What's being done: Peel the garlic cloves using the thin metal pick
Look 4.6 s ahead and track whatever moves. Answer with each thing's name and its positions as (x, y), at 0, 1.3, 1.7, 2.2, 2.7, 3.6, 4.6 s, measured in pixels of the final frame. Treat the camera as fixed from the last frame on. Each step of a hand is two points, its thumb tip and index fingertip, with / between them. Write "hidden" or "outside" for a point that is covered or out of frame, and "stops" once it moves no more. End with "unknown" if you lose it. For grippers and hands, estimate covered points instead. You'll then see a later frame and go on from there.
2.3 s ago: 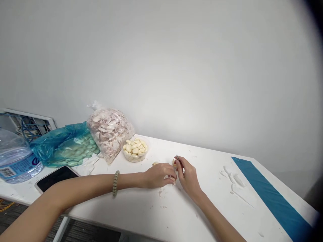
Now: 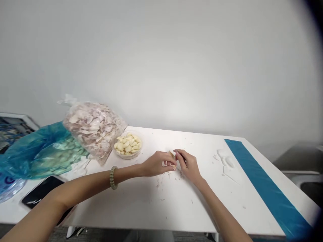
thin metal pick: (184, 159) hidden hidden hidden (174, 156) (172, 157) (176, 156)
garlic clove: (175, 166) (172, 160) (171, 164) (172, 150) (166, 154) stops
left hand: (177, 169)/(178, 167) (176, 165)/(177, 161) (174, 170)/(176, 166) (176, 151)/(176, 150) (166, 150)/(169, 151) (163, 153)/(164, 153) (162, 153)/(164, 151)
right hand: (177, 154)/(173, 153) (175, 144)/(172, 148) (177, 145)/(173, 149) (179, 146)/(173, 148) (165, 155)/(166, 155) (164, 156)/(162, 154) (169, 153)/(169, 157)

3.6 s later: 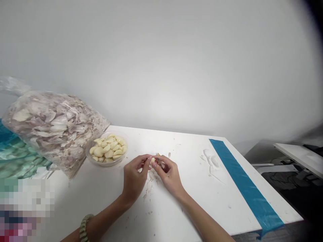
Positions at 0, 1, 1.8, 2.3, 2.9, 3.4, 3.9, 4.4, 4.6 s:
thin metal pick: (161, 163) (166, 162) (172, 158) (177, 155) (170, 157) (167, 162) (181, 153) (177, 161) (177, 159)
garlic clove: (153, 161) (155, 161) (161, 157) (167, 155) (161, 158) (159, 160) (148, 151) (154, 157) (156, 160)
left hand: (152, 159)/(153, 158) (151, 159)/(152, 157) (151, 158)/(152, 157) (155, 160)/(155, 162) (158, 162)/(160, 161) (159, 160)/(161, 155) (151, 152)/(150, 148) (156, 159)/(154, 155) (158, 162)/(155, 157)
right hand: (153, 163)/(150, 160) (158, 160)/(158, 163) (166, 156)/(169, 163) (170, 153)/(171, 157) (165, 156)/(163, 159) (159, 161)/(157, 161) (179, 151)/(170, 153) (184, 156)/(173, 161) (174, 157)/(172, 159)

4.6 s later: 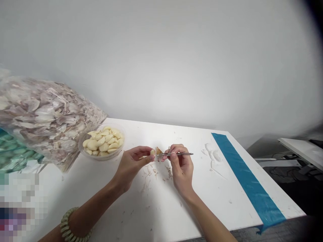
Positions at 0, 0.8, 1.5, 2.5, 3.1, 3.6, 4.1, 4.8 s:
left hand: (155, 156)/(152, 151) (156, 157)/(152, 153) (153, 157)/(152, 156) (154, 160)/(154, 161) (156, 159)/(153, 160) (155, 159)/(153, 158) (155, 160)/(153, 159) (157, 158)/(158, 153)
right hand: (173, 152)/(171, 154) (167, 156)/(168, 153) (167, 156)/(167, 153) (166, 156)/(167, 152) (170, 154)/(171, 151) (168, 158)/(169, 152) (167, 158)/(168, 153) (172, 154)/(172, 149)

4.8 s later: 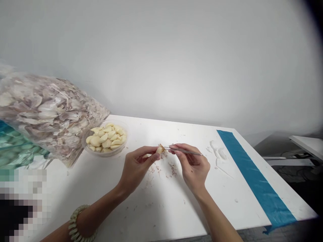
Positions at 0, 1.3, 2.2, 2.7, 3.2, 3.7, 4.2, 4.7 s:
thin metal pick: (184, 151) (183, 155) (184, 156) (182, 156) (182, 157) (180, 159) (178, 160) (176, 162)
garlic clove: (159, 151) (158, 150) (158, 150) (158, 150) (160, 153) (158, 151) (157, 152) (152, 146)
left hand: (160, 155)/(161, 150) (158, 153)/(160, 148) (158, 153)/(160, 148) (159, 153)/(161, 149) (160, 152)/(161, 151) (160, 153)/(161, 150) (159, 152)/(158, 150) (155, 146)/(155, 146)
right hand: (176, 151)/(176, 146) (175, 155)/(172, 150) (175, 155)/(173, 151) (175, 157)/(172, 153) (175, 156)/(171, 153) (174, 158)/(168, 155) (172, 159)/(166, 158) (172, 160)/(166, 161)

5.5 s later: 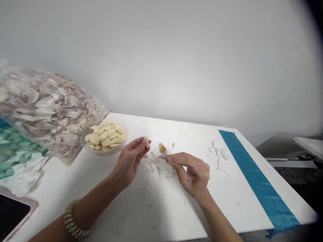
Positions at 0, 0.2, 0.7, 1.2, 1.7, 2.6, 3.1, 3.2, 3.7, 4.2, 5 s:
thin metal pick: (178, 163) (180, 160) (182, 157) (184, 154) (184, 155) (180, 169) (180, 171) (181, 171) (182, 168) (186, 158) (193, 148)
garlic clove: (146, 142) (149, 143) (157, 149) (160, 153) (160, 153) (160, 151) (160, 152) (160, 152) (160, 153) stops
left hand: (148, 141)/(148, 140) (149, 142)/(150, 140) (158, 151)/(156, 146) (161, 154)/(159, 150) (161, 155)/(160, 152) (162, 154)/(164, 147) (162, 156)/(163, 147) (162, 155)/(164, 147) (164, 157)/(164, 148) (164, 158)/(167, 148) (162, 157)/(165, 144)
right hand: (173, 161)/(167, 162) (174, 158)/(170, 158) (174, 157)/(172, 152) (176, 155)/(175, 150) (175, 155)/(173, 151) (174, 164)/(168, 162) (174, 166)/(168, 163) (173, 166)/(168, 163) (175, 165)/(170, 163) (179, 157)/(178, 156) (189, 146)/(188, 147)

